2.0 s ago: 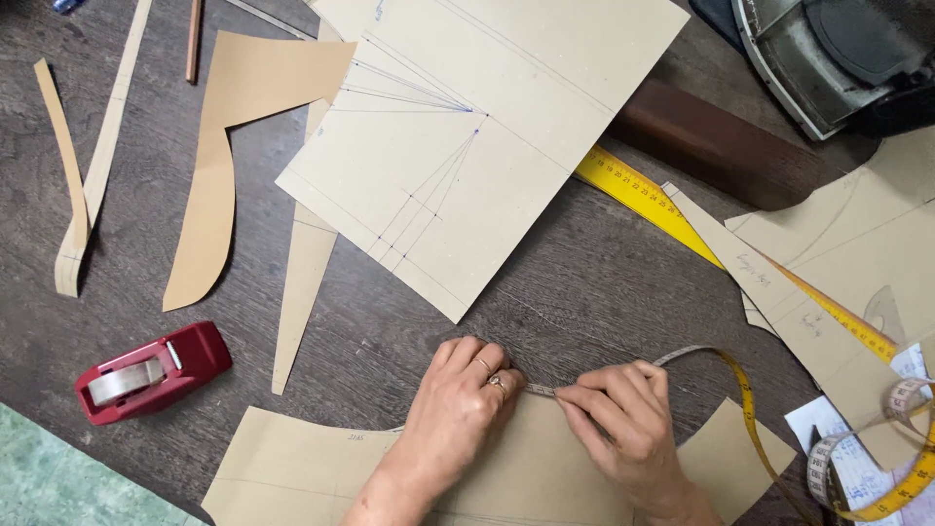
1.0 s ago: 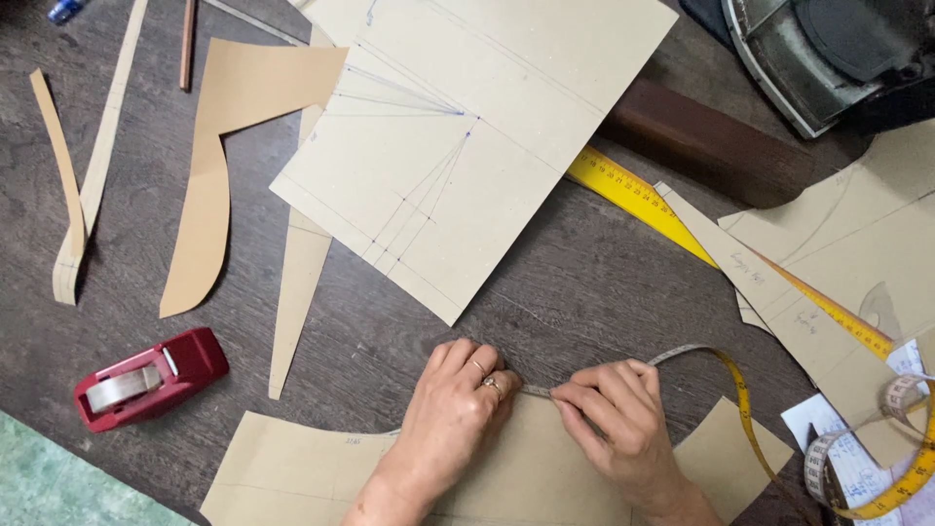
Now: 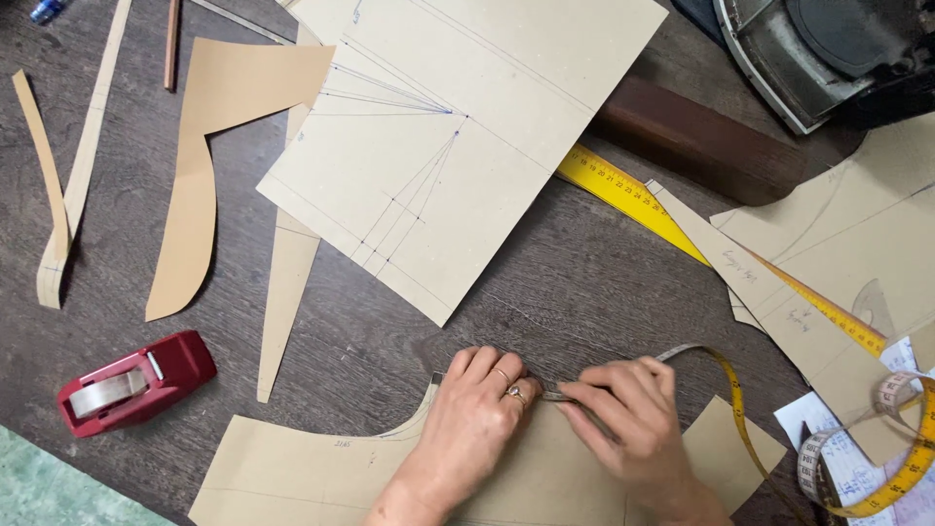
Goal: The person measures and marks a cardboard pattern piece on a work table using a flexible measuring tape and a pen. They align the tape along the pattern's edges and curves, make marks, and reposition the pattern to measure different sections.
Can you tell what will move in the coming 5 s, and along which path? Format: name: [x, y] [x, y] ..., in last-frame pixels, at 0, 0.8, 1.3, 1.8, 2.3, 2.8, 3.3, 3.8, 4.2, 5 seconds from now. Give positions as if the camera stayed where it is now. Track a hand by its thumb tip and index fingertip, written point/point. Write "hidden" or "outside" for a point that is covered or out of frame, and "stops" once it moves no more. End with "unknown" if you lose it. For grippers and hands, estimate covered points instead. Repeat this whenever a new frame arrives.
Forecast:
yellow and white measuring tape: [732, 380] [740, 385] [742, 386] [741, 386] [743, 386] [759, 391] stops
left hand: [533, 394]/[530, 387] [537, 391]/[532, 386] [537, 393]/[531, 385] [557, 400]/[552, 393] [566, 397]/[558, 394] [567, 394]/[558, 392] [568, 397]/[561, 392] [565, 393]/[559, 389] [563, 394]/[555, 395] [600, 401]/[588, 402]
right hand: [561, 401]/[563, 392] [582, 401]/[580, 403] [580, 402]/[579, 401] [583, 402]/[579, 400] [584, 403]/[582, 399] [616, 410]/[614, 411] stops

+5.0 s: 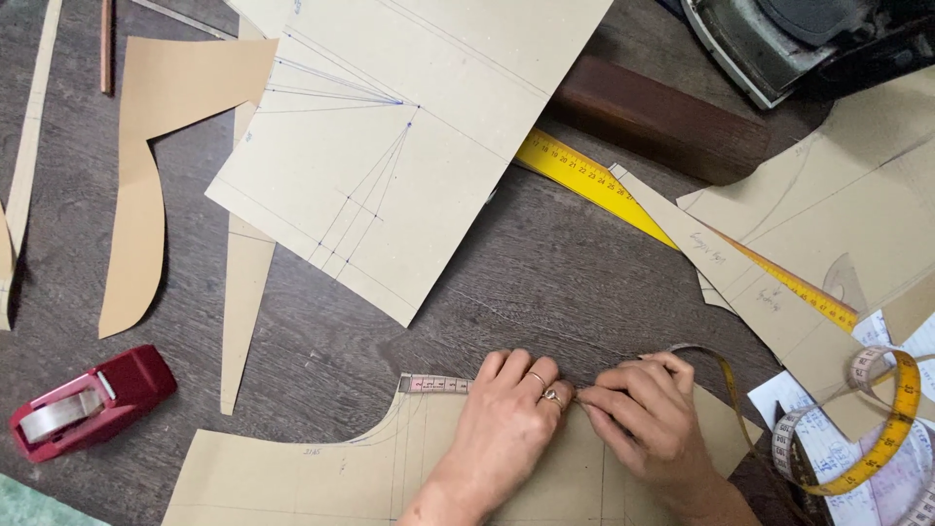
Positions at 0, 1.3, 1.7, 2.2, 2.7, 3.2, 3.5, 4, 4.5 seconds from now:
yellow and white measuring tape: [729, 380] [780, 419] [776, 409] [772, 407] [771, 407] [770, 407] [769, 407] [768, 404] [777, 412]
left hand: [569, 393]/[558, 395] [574, 393]/[563, 391] [573, 395]/[565, 388] [574, 390]/[567, 386] [572, 389]/[564, 388] [571, 392]/[562, 390] [581, 394]/[571, 393] [605, 396]/[598, 391] [605, 398]/[600, 391]
right hand: [586, 402]/[586, 397] [657, 408]/[655, 412] [628, 406]/[625, 403] [627, 402]/[622, 402] [627, 401]/[623, 402] [627, 402]/[622, 403] [628, 400]/[623, 401] [630, 400]/[623, 401] [657, 407]/[646, 406]

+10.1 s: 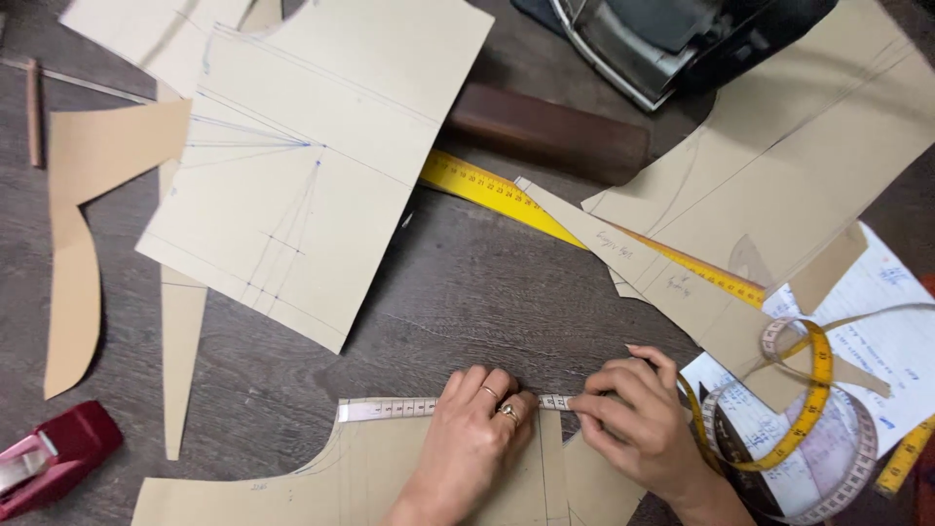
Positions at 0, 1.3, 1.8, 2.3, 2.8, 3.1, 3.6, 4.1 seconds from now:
yellow and white measuring tape: [694, 409] [721, 437] [616, 418] [522, 442] [412, 375] [381, 379] [349, 390] [499, 408]
cardboard pattern with blue dart lines: [321, 149] [321, 149] [321, 149] [321, 149] [260, 102] [239, 95] stops
black pen: hidden hidden hidden hidden [235, 276] [235, 276] [262, 315] [290, 356]
left hand: [530, 403]/[526, 400] [497, 450]/[525, 409] [404, 491]/[385, 438] [381, 455]/[339, 411] [395, 444]/[357, 402] [376, 434]/[331, 393] [205, 275]/[203, 253] [321, 418]/[291, 394]
right hand: [582, 403]/[574, 408] [886, 488]/[881, 487] [611, 459]/[603, 446] [336, 433]/[329, 421] [271, 202]/[239, 151] [293, 219]/[267, 190] [319, 268]/[311, 262] [322, 370]/[287, 351]

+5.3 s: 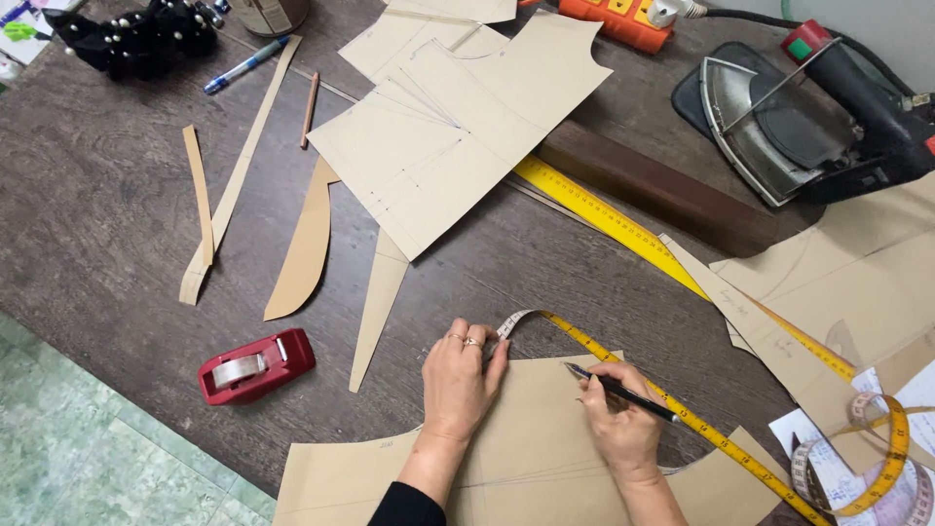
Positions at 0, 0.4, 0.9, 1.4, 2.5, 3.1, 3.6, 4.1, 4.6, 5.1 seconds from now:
yellow and white measuring tape: [665, 399] [667, 402] [660, 398] [657, 395] [656, 395] [655, 394] [690, 422] [680, 411] [681, 410] [646, 386]
black pen: [622, 392] [591, 396] [572, 395] [576, 392] [580, 389] [584, 387] [638, 394] [618, 394] [622, 393] [657, 288]
right hand: [594, 380]/[592, 374] [563, 380]/[560, 377] [547, 382]/[543, 378] [550, 381]/[546, 377] [555, 379]/[551, 376] [557, 377]/[553, 374] [610, 380]/[607, 374] [593, 382]/[589, 376] [595, 380]/[591, 374] [651, 299]/[641, 271]

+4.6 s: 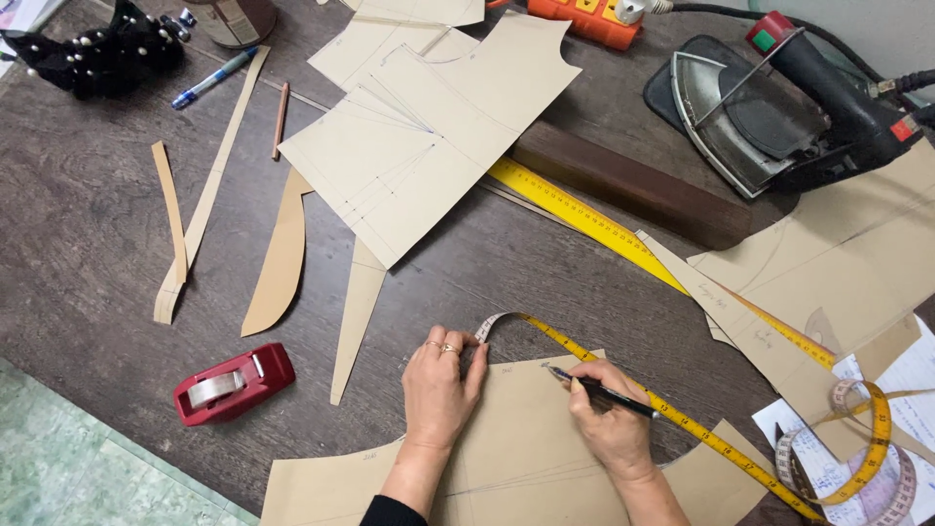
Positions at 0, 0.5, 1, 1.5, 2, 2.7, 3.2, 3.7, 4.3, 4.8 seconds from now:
yellow and white measuring tape: [665, 406] [630, 384] [602, 365] [497, 328] [665, 394] [684, 402] [690, 401] [704, 401] [713, 402] [711, 400]
large cardboard bodice pattern: [489, 469] [489, 469] [489, 469] [489, 469] [489, 469] [489, 469] [457, 477] [468, 480] [477, 469] [479, 488]
black pen: [603, 393] [634, 286] [606, 270] [600, 277] stops
red tape dispenser: [234, 384] [234, 384] [234, 384] [234, 384] [234, 384] [249, 328] [234, 296] stops
left hand: [483, 347]/[470, 347] [485, 347]/[472, 347] [483, 517]/[470, 475] outside/[467, 506] [245, 460]/[165, 432] [254, 359]/[221, 307] [350, 422]/[343, 388] [363, 494]/[315, 449] outside [487, 511]/[447, 460]
right hand: [576, 381]/[572, 376] [628, 298]/[618, 270] [610, 282]/[615, 256] [527, 331]/[498, 306] [560, 391]/[554, 383] [558, 426]/[561, 432] [556, 429]/[563, 431] [554, 438]/[562, 437] stops

